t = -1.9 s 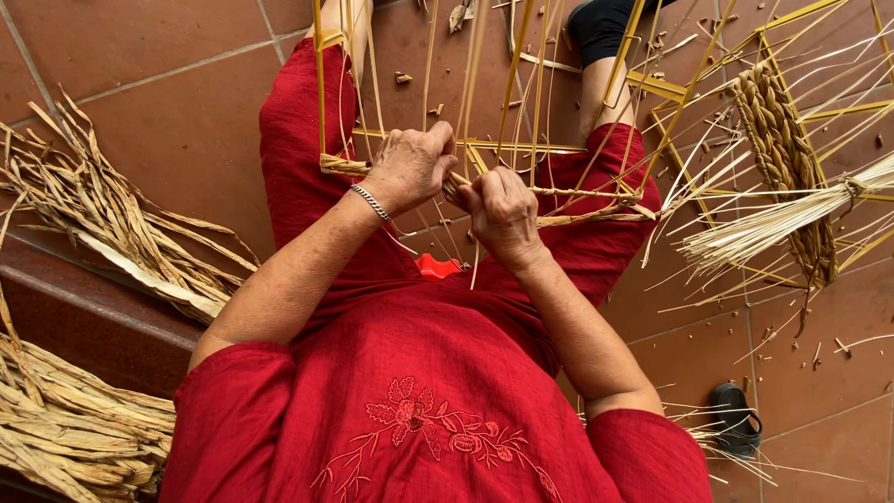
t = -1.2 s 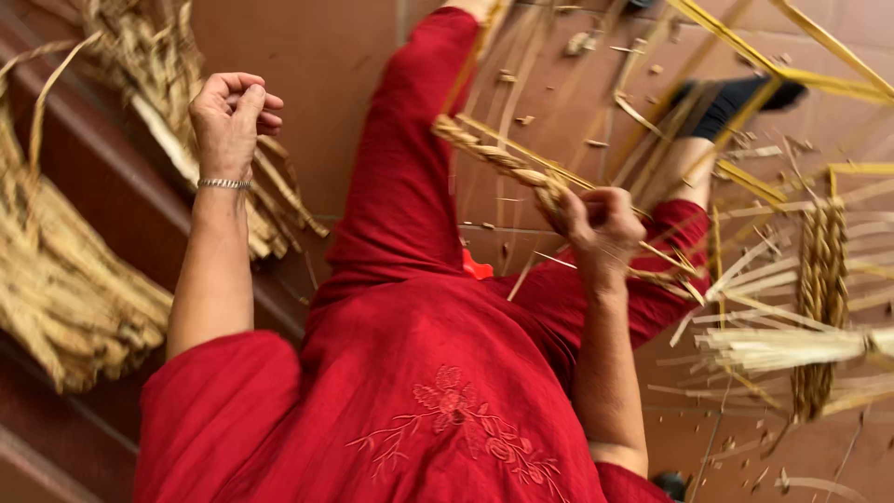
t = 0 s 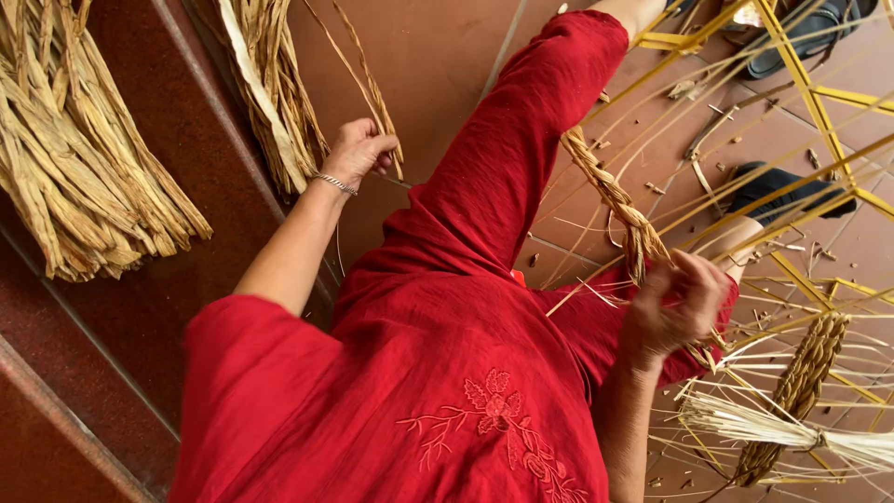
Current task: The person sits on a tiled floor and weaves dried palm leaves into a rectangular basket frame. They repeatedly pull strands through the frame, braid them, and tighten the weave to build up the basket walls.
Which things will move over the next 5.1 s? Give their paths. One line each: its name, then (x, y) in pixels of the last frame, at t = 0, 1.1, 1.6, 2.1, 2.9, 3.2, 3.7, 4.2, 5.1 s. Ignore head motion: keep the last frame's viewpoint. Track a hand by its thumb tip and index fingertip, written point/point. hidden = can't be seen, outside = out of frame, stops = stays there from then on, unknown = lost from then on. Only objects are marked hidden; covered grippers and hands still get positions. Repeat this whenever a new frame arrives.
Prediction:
yellow rectangular basket frame: (712, 147) (762, 243) (762, 243) (737, 260) (771, 282) (756, 276) (743, 266) (786, 289) (754, 260)
long dried palm leaf strands: (370, 87) (521, 161) (641, 309) (655, 322) (675, 341) (671, 335) (663, 324) (685, 333) (681, 333)
left hand: (405, 132)/(397, 135) (536, 233)/(539, 232) (548, 287)/(549, 296) (609, 239)/(623, 220) (599, 257)/(607, 254) (603, 244)/(609, 244) (605, 224)/(627, 205) (618, 261)/(653, 256) (629, 272)/(625, 259)
right hand: (656, 253)/(671, 251) (554, 285)/(568, 295) (774, 460)/(777, 444) outside (616, 253)/(628, 254) (614, 248)/(629, 257) (612, 286)/(633, 292) (674, 303)/(687, 300) (693, 377)/(703, 373)

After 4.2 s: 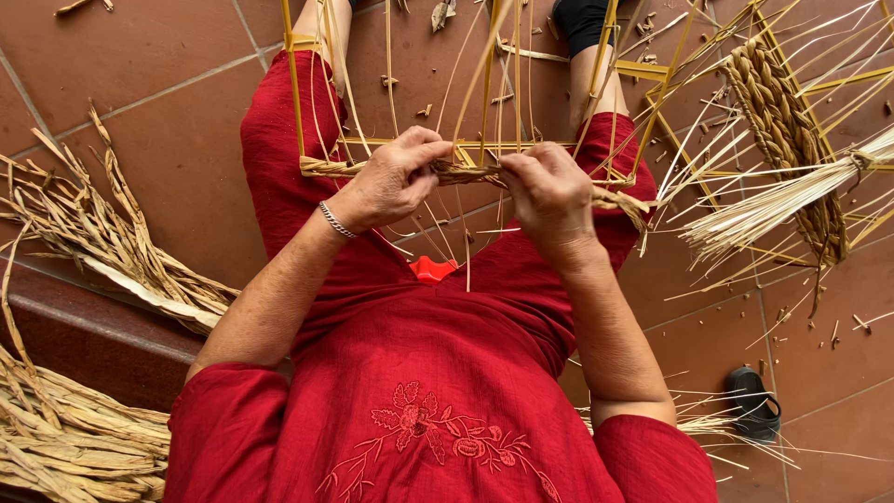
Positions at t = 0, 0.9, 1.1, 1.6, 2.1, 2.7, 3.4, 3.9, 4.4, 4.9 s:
long dried palm leaf strands: (538, 182) (536, 185) (536, 203) (566, 186) (559, 184) (550, 197) (546, 190) (574, 175) (500, 18) (493, 26)
left hand: (437, 178)/(454, 150) (466, 175)/(456, 168) (460, 188)/(460, 168) (461, 155)/(455, 156) (449, 178)/(445, 171) (449, 158)/(442, 108) (462, 181)/(462, 175) (466, 168)/(476, 152) (468, 150)/(448, 111) (470, 164)/(474, 160)
right hand: (498, 169)/(500, 158) (552, 216)/(569, 203) (578, 220)/(575, 207) (681, 187)/(700, 184) (459, 160)/(479, 153) (495, 197)/(511, 185) (530, 202)/(528, 175) (594, 173)/(597, 160) (481, 102)/(487, 97) (483, 123)/(485, 86)

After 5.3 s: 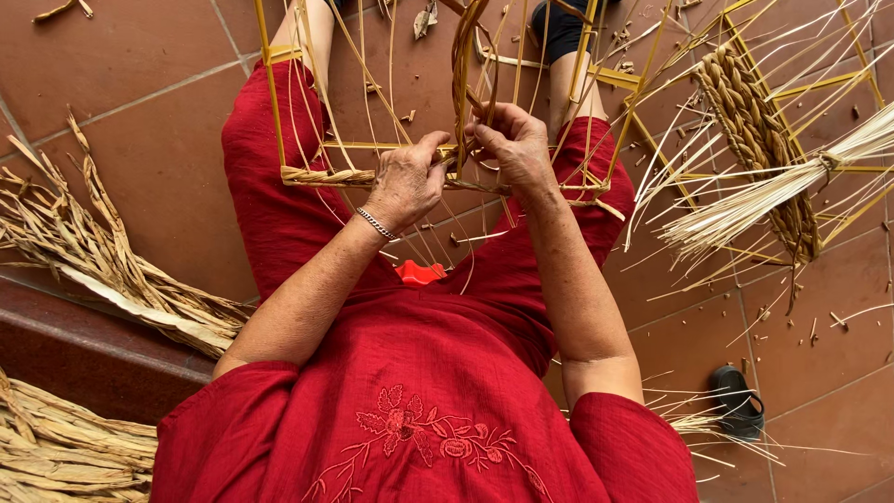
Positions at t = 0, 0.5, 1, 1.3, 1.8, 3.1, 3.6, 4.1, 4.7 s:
long dried palm leaf strands: (464, 56) (463, 59) (466, 55) (477, 62) (514, 220) (487, 96) (495, 188) (497, 213) (531, 215)
left hand: (439, 165)/(443, 139) (439, 160)/(439, 136) (446, 157)/(440, 138) (445, 160)/(446, 145) (448, 167)/(448, 161) (436, 166)/(451, 155) (435, 182)/(437, 165) (432, 190)/(445, 168) (428, 194)/(437, 171)
right hand: (469, 118)/(469, 96) (452, 125)/(473, 101) (457, 101)/(474, 94) (491, 179)/(493, 178) (659, 260)/(636, 250) (471, 134)/(480, 106) (495, 196)/(493, 186) (514, 210)/(503, 208) (684, 247)/(658, 237)

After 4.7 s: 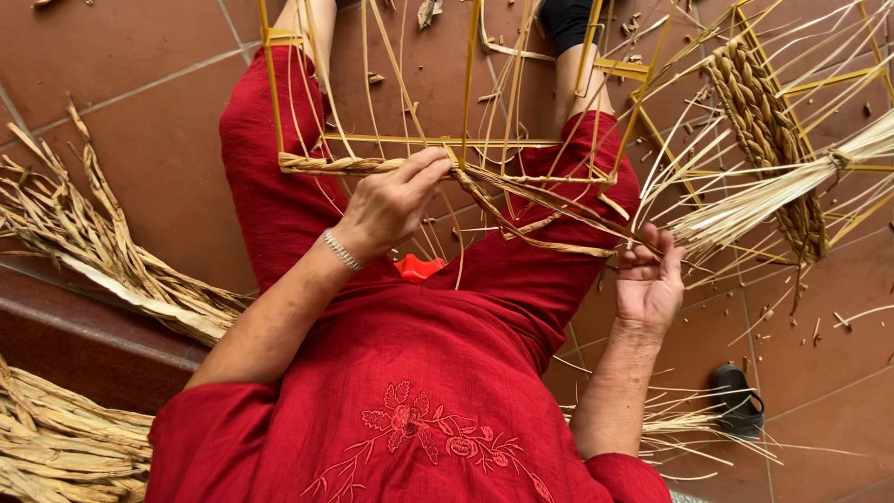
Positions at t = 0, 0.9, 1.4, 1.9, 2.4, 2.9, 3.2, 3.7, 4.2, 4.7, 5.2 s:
long dried palm leaf strands: (538, 210) (555, 204) (561, 194) (567, 197) (557, 191) (566, 192) (553, 190) (562, 195) (552, 211) (554, 194) (545, 184)
left hand: (432, 187)/(441, 163) (481, 149)/(468, 151) (477, 187)/(492, 156) (496, 194)/(503, 163) (487, 147)/(492, 148) (484, 175)/(486, 167) (473, 139)/(479, 131) (478, 172)/(476, 163) (480, 147)/(483, 144) (500, 126)/(501, 123) (500, 101)/(497, 75)
right hand: (695, 244)/(668, 233) (513, 218)/(517, 206) (543, 181)/(559, 184) (548, 197)/(577, 210) (604, 185)/(620, 190) (552, 252)/(564, 235) (680, 224)/(628, 226) (497, 174)/(519, 163) (490, 195)/(520, 204) (567, 195)/(576, 185) (559, 149)/(557, 125)

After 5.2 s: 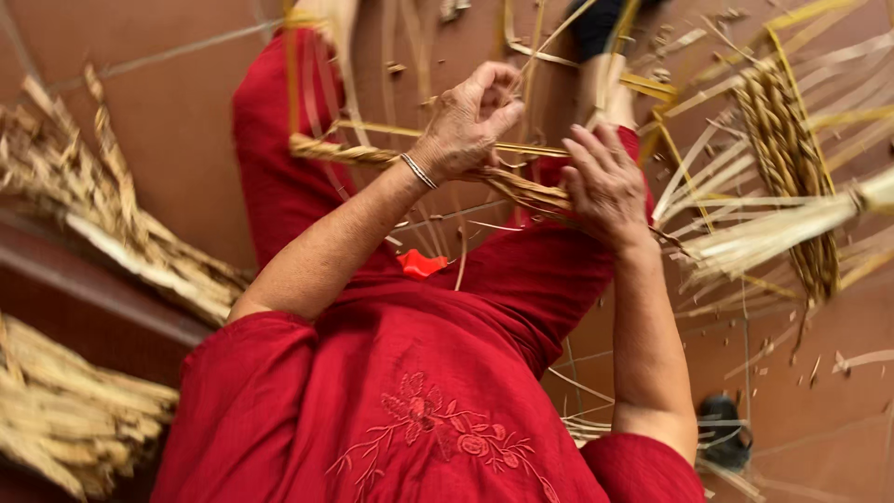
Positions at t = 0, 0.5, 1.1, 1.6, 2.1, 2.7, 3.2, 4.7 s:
yellow rectangular basket frame: (482, 91) (481, 48) (482, 38) (480, 36) (464, 22) (478, 31) (475, 30) (458, 117)
long dried palm leaf strands: (552, 200) (574, 174) (565, 166) (562, 162) (557, 150) (563, 158) (559, 162) hidden
loose bundle of dried palm leaves: (105, 210) (105, 210) (105, 210) (101, 241) (117, 249) (133, 240) (143, 247) (126, 218)
left hand: (516, 112)/(516, 85) (153, 193)/(161, 193) (267, 267)/(261, 268) (203, 266)/(186, 253) (239, 254)/(214, 226) (206, 281)/(203, 272) (239, 272)/(243, 269) (465, 188)/(459, 181)
right hand: (570, 166)/(571, 141) (617, 124)/(611, 112) (591, 135)/(583, 130) (578, 152)/(571, 149) (566, 136)/(559, 133) (575, 148)/(566, 141) (576, 151)/(566, 145) (535, 217)/(537, 212)

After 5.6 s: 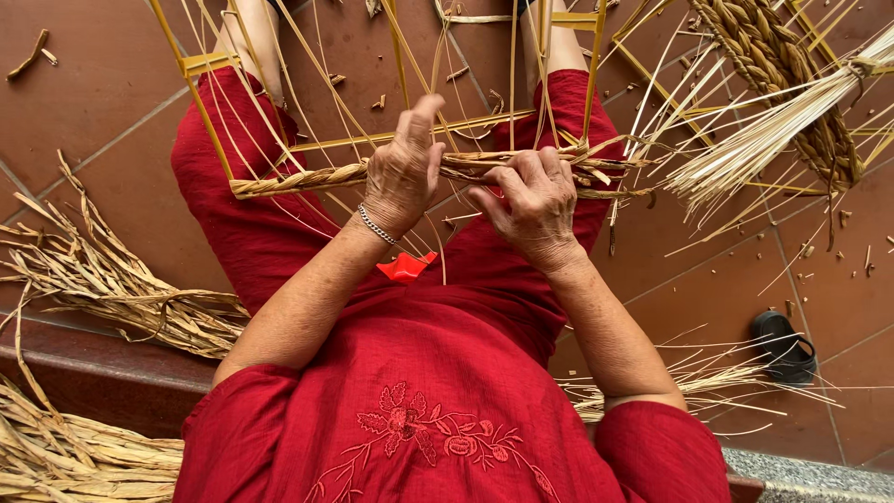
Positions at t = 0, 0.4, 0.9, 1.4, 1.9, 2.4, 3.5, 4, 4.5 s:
single dried palm leaf strand: (517, 168) (518, 167) (518, 167) (520, 148) (538, 155) (541, 153) (553, 158) (550, 169) (551, 169)
left hand: (435, 145)/(432, 112) (450, 147)/(453, 139) (448, 159)/(462, 147) (469, 185)/(473, 169) (469, 158)/(468, 142) (465, 167)/(461, 156) (465, 140)/(453, 137) (471, 141)/(480, 127) (477, 146)/(490, 127)
right hand: (480, 186)/(492, 175) (511, 189)/(522, 181) (491, 184)/(495, 178) (534, 144)/(537, 135) (582, 157)/(596, 148) (492, 147)/(525, 146) (494, 177)/(506, 162) (530, 185)/(528, 172) (496, 190)/(498, 185)

